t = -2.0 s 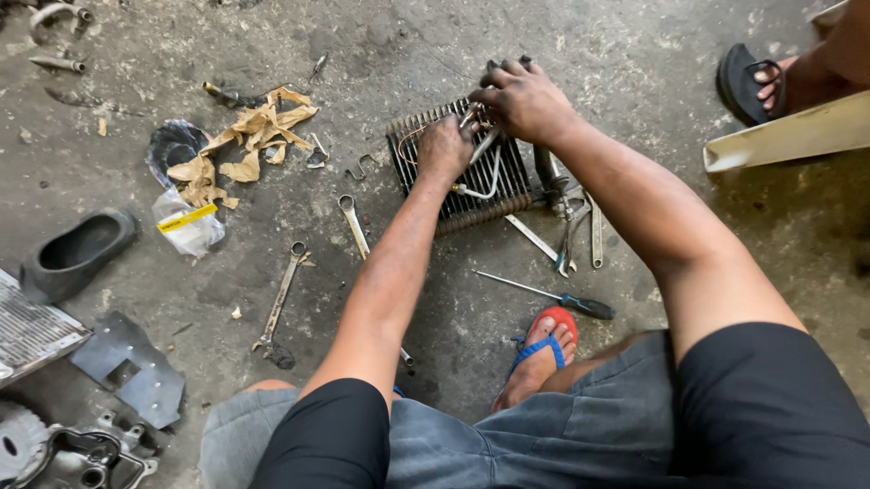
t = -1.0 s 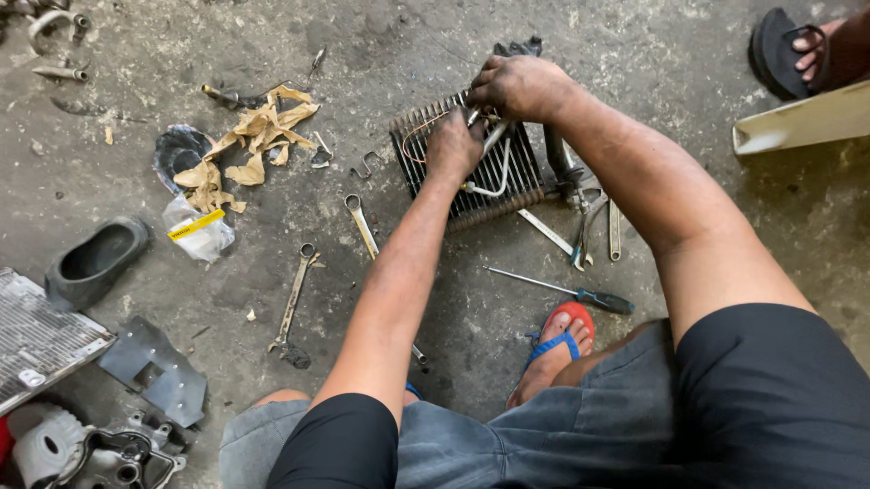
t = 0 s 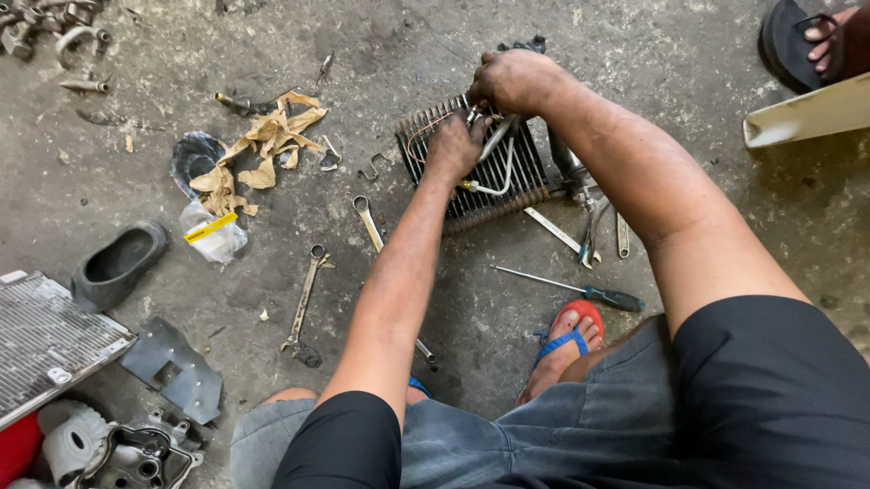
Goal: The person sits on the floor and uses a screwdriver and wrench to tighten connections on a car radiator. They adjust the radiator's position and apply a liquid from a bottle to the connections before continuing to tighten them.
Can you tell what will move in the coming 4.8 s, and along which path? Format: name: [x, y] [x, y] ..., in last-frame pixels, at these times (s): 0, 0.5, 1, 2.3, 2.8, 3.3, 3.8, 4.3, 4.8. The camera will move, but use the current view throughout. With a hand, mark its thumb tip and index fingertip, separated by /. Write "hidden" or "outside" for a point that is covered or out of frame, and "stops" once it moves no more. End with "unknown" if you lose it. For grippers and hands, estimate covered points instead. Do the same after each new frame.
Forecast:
screwdriver with black and teal handle: [575, 288] [575, 288] [575, 288] [544, 109] [484, 89] stops
left hand: [487, 120]/[469, 114] [486, 131]/[465, 110] [494, 126]/[475, 109] [489, 133]/[474, 100] [493, 131]/[480, 95] [494, 133]/[476, 105] [478, 131]/[472, 128] [475, 133]/[477, 126] [470, 149]/[477, 120]
right hand: [488, 108]/[471, 102] [495, 109]/[466, 96] [657, 175]/[666, 170] [597, 52]/[614, 27] [531, 47]/[534, 34] [535, 50]/[538, 38] [538, 43]/[539, 29] [530, 43]/[531, 27] [529, 46]/[536, 31]

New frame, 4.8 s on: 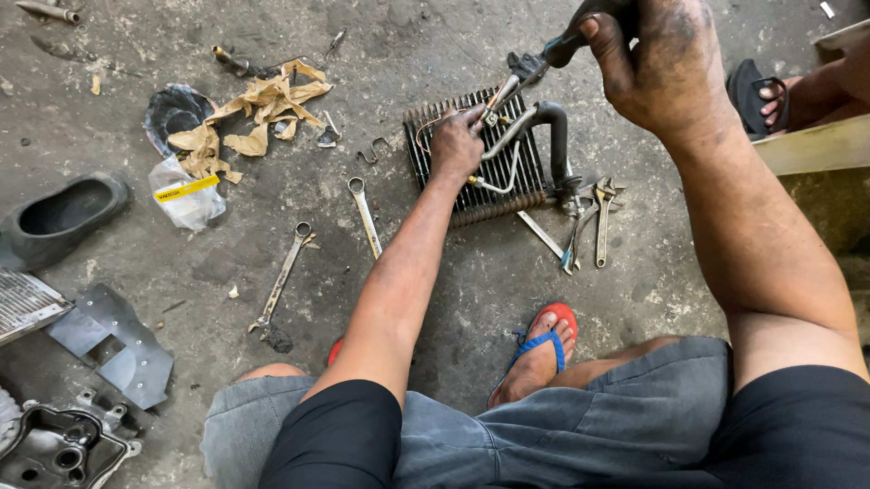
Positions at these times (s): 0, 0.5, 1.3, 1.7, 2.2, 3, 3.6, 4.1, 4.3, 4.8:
screwdriver with black and teal handle: [552, 56] [551, 74] [547, 117] [552, 132] [548, 43] [554, 48] [553, 47] [552, 49] [552, 50] [559, 47]
right hand: [602, 20]/[615, 5] [588, 46]/[602, 15] [598, 149]/[577, 123] [604, 172]/[580, 155] outside outside [578, 6]/[581, 6] unknown

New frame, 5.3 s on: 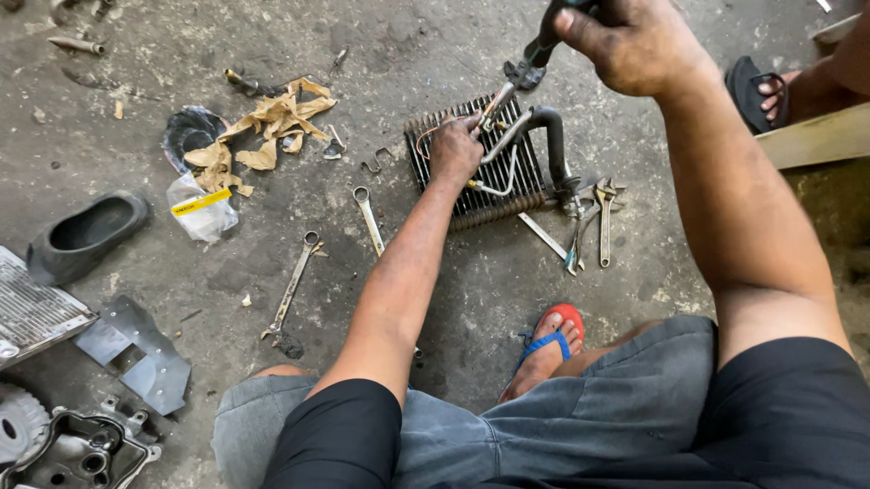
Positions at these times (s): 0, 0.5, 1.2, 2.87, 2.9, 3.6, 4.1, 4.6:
left hand: [471, 138]/[479, 120] [473, 138]/[481, 117] [472, 131]/[474, 107] [477, 139]/[466, 145] [477, 139]/[465, 145] [488, 138]/[487, 116] stops
right hand: [552, 21]/[551, 9] [554, 13]/[566, 5] [556, 27]/[557, 12] [546, 30]/[555, 9] [546, 30]/[555, 9] [554, 46]/[556, 35] [540, 38]/[568, 22] [533, 36]/[542, 16]

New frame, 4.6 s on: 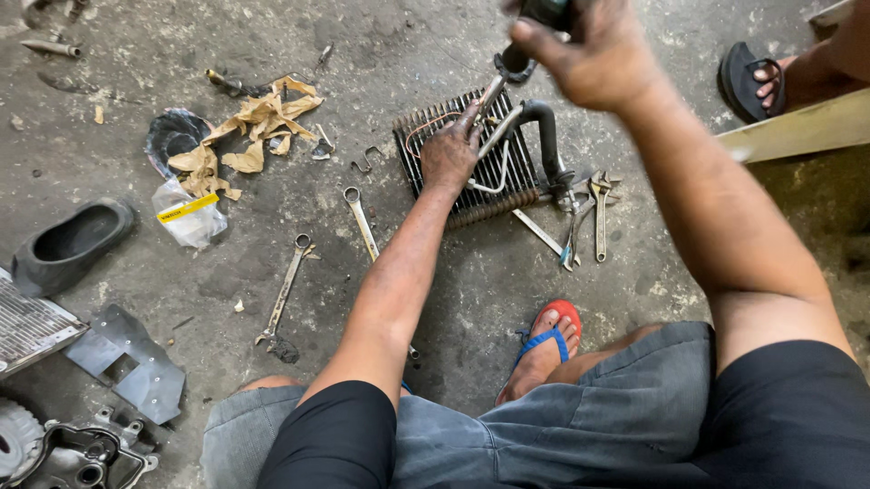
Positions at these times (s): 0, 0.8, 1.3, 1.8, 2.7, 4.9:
screwdriver with black and teal handle: [515, 61] [538, 54] [537, 58] [533, 62] [529, 74] [618, 47]
left hand: [481, 131]/[475, 106] [481, 135]/[484, 110] [482, 133]/[484, 114] [483, 134]/[483, 110] [479, 130]/[470, 102] [381, 97]/[386, 99]
right hand: [521, 30]/[530, 9] [564, 20]/[569, 7] [562, 29]/[567, 12] [558, 33]/[561, 6] [529, 55]/[547, 14] [649, 25]/[654, 18]

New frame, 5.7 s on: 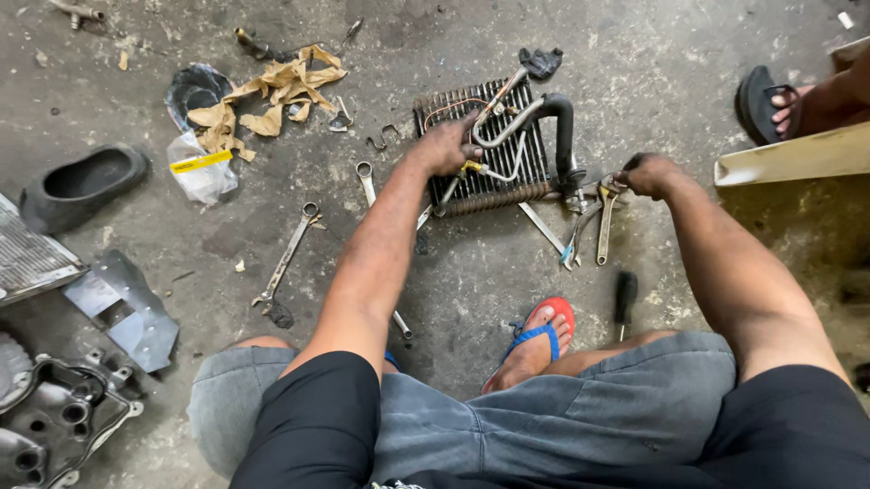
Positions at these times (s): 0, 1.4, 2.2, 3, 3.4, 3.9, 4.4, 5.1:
finned radiator core with pipes and black hose: [481, 145] [484, 142] [484, 143] [479, 142] [480, 140] [478, 138] [476, 146] [498, 137]
left hand: [481, 154]/[476, 108] [431, 123]/[423, 115] [427, 129]/[426, 110] [424, 106]/[439, 104] [423, 107]/[428, 94] [420, 111]/[426, 119] [424, 121]/[422, 120] [446, 90]/[442, 97]
right hand: [615, 178]/[627, 182] [485, 155]/[457, 144] [458, 92]/[454, 83] [442, 106]/[451, 96] [442, 102]/[452, 99] [451, 113]/[446, 112] [447, 119]/[450, 120] [564, 97]/[560, 87]

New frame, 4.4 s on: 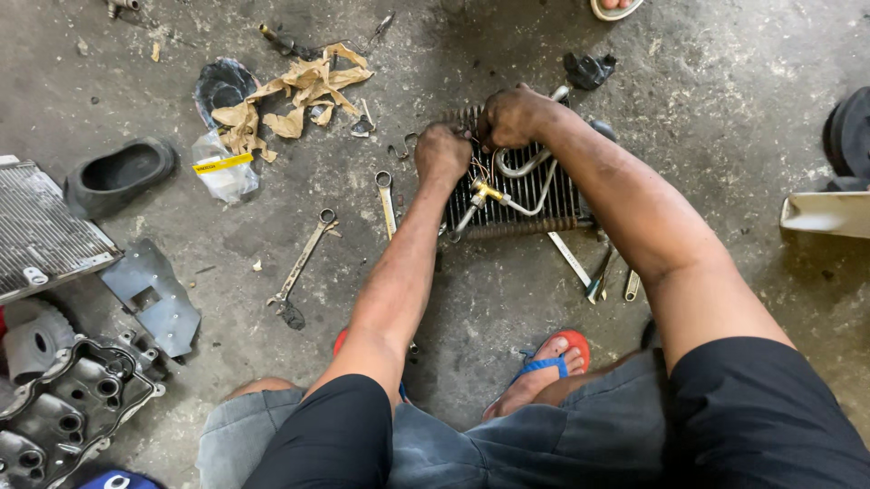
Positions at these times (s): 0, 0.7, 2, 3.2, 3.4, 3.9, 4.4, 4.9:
finned radiator core with pipes and black hose: [513, 171] [536, 166] [520, 171] [520, 168] [521, 170] [522, 170] [514, 169] [518, 164]
left hand: [460, 141]/[459, 140] [488, 109]/[484, 114] [505, 127]/[499, 130] [482, 131]/[494, 126] [483, 132]/[495, 126] [494, 127]/[505, 122] [530, 116]/[498, 117] [545, 111]/[515, 120]
right hand: [483, 147]/[487, 146] [612, 138]/[610, 125] [575, 157]/[571, 146] [525, 185]/[525, 117] [525, 188]/[529, 119] [530, 190]/[533, 121] [534, 188]/[540, 124] [538, 184]/[542, 133]

